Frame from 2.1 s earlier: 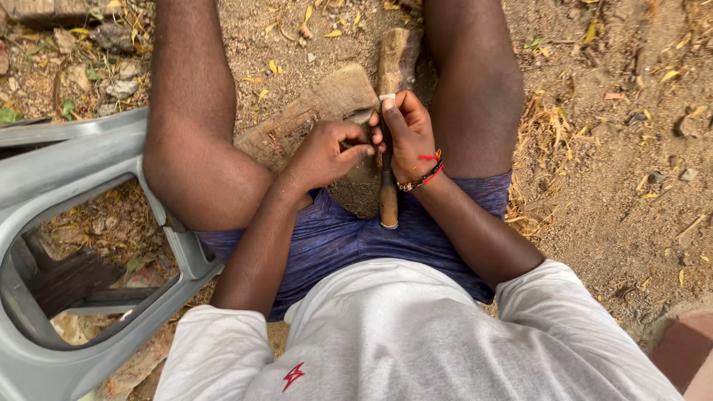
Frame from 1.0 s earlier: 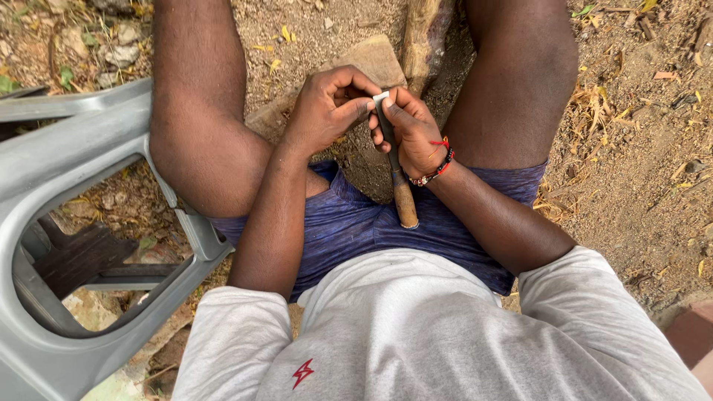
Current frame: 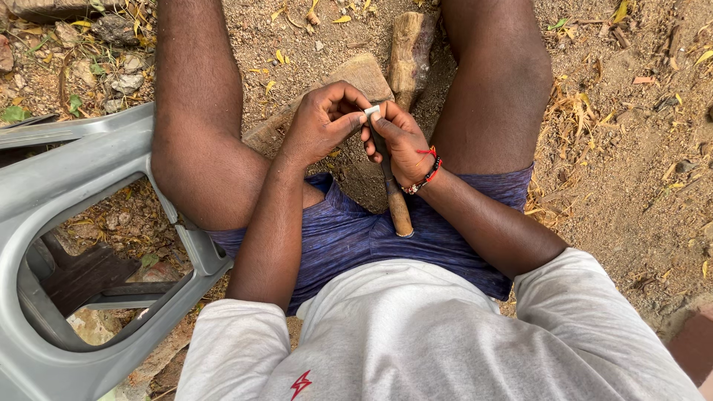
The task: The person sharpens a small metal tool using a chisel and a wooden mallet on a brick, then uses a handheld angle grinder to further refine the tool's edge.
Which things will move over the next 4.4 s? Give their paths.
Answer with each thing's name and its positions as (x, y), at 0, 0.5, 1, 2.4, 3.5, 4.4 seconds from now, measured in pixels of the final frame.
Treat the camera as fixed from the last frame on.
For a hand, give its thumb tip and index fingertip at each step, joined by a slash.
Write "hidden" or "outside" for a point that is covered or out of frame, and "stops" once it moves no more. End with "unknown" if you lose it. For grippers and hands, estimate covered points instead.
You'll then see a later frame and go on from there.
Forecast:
wooden-handled chisel: (388, 174) (388, 174) (373, 208) outside (379, 166) (374, 137)
left hand: (367, 116)/(366, 108) (367, 119)/(366, 111) (344, 186)/(402, 153) outside (357, 130)/(379, 136) (366, 90)/(374, 84)
right hand: (375, 115)/(368, 122) (385, 119)/(368, 132) (404, 149)/(362, 185) (403, 361)/(400, 266) (370, 142)/(359, 118) (377, 107)/(362, 115)

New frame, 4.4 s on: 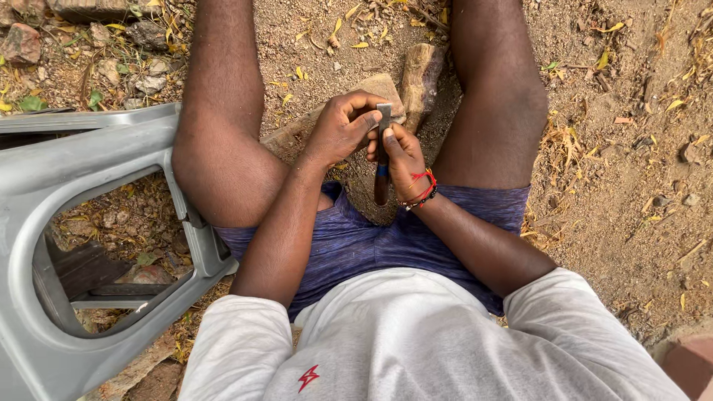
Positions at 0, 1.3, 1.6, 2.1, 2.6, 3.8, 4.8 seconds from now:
wooden-handled chisel: (382, 156) (379, 157) (379, 156) (378, 159) (379, 159) (391, 188) (387, 186)
left hand: (381, 113)/(388, 109) (376, 112)/(377, 107) (374, 113)/(373, 104) (371, 106)/(375, 106) (373, 108)/(378, 106) (363, 102)/(367, 98) (365, 104)/(367, 100)
right hand: (386, 130)/(372, 136) (382, 130)/(366, 134) (380, 130)/(366, 135) (375, 133)/(364, 138) (380, 133)/(366, 140) (389, 147)/(378, 157) (391, 143)/(377, 153)

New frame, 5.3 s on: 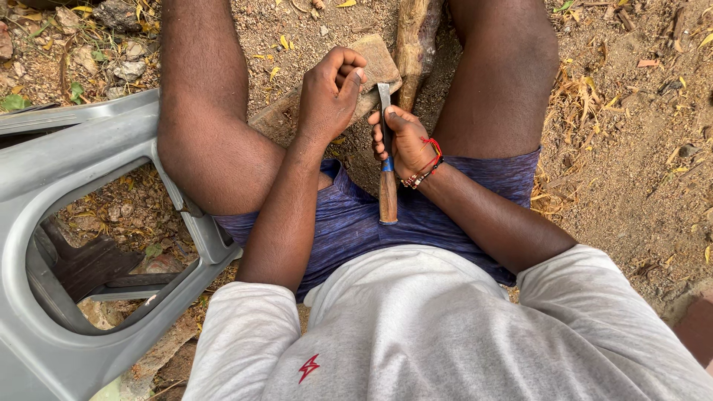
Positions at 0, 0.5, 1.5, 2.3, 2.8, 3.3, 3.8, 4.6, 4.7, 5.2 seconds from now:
wooden-handled chisel: (387, 156) (386, 150) (383, 122) (388, 127) (390, 123) (389, 114) (388, 112) (392, 134) (393, 131) (413, 88)
left hand: (361, 69)/(362, 65) (360, 69)/(364, 64) (373, 81)/(372, 81) (377, 87)/(376, 72) (379, 84)/(375, 73) (378, 84)/(377, 73) (378, 82)/(373, 75) (377, 71)/(381, 54) (378, 68)/(380, 53) (412, 101)/(425, 60)
right hand: (388, 109)/(374, 122) (388, 103)/(371, 117) (383, 97)/(368, 104) (390, 96)/(369, 112) (390, 94)/(372, 108) (386, 98)/(373, 104) (383, 97)/(375, 105) (386, 84)/(374, 95) (388, 83)/(374, 95) (452, 9)/(437, 12)

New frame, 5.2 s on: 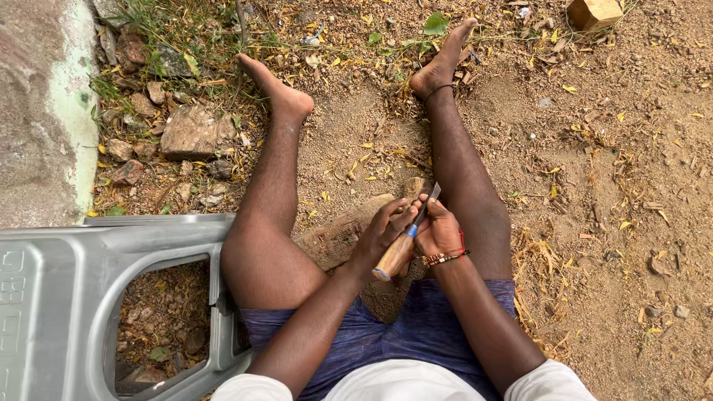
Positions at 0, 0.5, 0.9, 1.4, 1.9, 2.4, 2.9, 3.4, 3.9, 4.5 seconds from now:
wooden-handled chisel: (408, 235) (378, 217) (359, 206) (346, 203) (336, 202) (315, 205) (328, 211) (334, 211) (327, 216) (339, 197)
wooden mallet: (412, 195) (412, 195) (412, 195) (412, 195) (412, 195) (412, 195) (400, 215) (394, 221) (389, 224) (364, 232)
left hand: (407, 241)/(416, 212) (390, 223)/(393, 214) (358, 198)/(369, 203) (364, 204)/(361, 192) (356, 203)/(355, 193) (333, 198)/(334, 192) (349, 211)/(347, 204) (356, 215)/(354, 201) (349, 216)/(347, 204) (359, 202)/(355, 187)
right hand: (430, 197)/(421, 197) (408, 210)/(408, 211) (410, 211)/(410, 210) (394, 221)/(398, 229) (416, 220)/(421, 216) (403, 226)/(407, 231) (404, 233)/(397, 253) (406, 227)/(405, 231) (398, 230)/(402, 225) (388, 249)/(391, 218)

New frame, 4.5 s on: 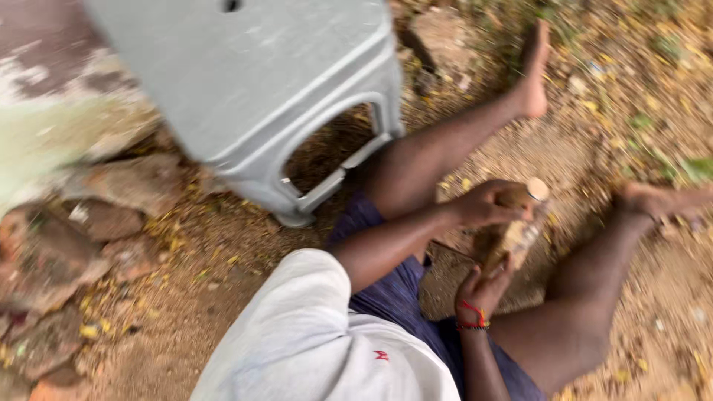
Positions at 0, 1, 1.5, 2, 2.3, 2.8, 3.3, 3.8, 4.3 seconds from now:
wooden-handled chisel: (509, 198) (518, 208) (501, 188) (501, 189) (498, 190) (504, 199) (514, 229) (523, 227) (522, 231)
wooden mallet: (510, 245) (523, 262) (529, 270) (526, 267) (526, 267) (648, 363) outside (627, 352) (660, 352)
left hand: (522, 221)/(527, 207) (533, 223)/(527, 218) (523, 198)/(506, 202) (521, 197)/(499, 201) (519, 195)/(500, 200) (525, 214)/(499, 210) (528, 248)/(518, 238) (535, 251)/(525, 240) (541, 258)/(530, 241)
right hand: (476, 268)/(511, 255) (484, 290)/(464, 295) (489, 293)/(469, 304) (480, 289)/(464, 301) (473, 287)/(467, 299) (555, 354)/(554, 354) (609, 332)/(615, 332) (524, 345)/(538, 339) unknown

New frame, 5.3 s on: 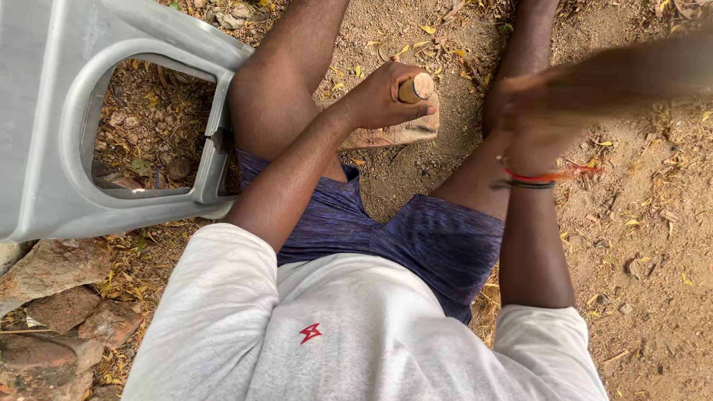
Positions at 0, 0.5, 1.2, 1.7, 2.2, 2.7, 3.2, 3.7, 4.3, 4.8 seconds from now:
wooden-handled chisel: (404, 95) (406, 94) (389, 71) (386, 72) (383, 73) (393, 90) (394, 95) (385, 73) (392, 86) (396, 88)
wooden mallet: (624, 80) (559, 98) (494, 116) (588, 110) (603, 114) (620, 118) (511, 80) (537, 104) (528, 96) (569, 97)
left hand: (437, 110)/(419, 101) (435, 113)/(413, 103) (436, 69)/(415, 66) (422, 80)/(407, 75) (419, 74)/(405, 74) (427, 100)/(411, 95) (426, 105)/(412, 99) (421, 77)/(405, 76) (425, 91)/(408, 89) (431, 94)/(416, 90)
right hand: (499, 100)/(534, 81) (632, 98)/(670, 87) (455, 133)/(460, 149) (507, 136)/(514, 136) unknown

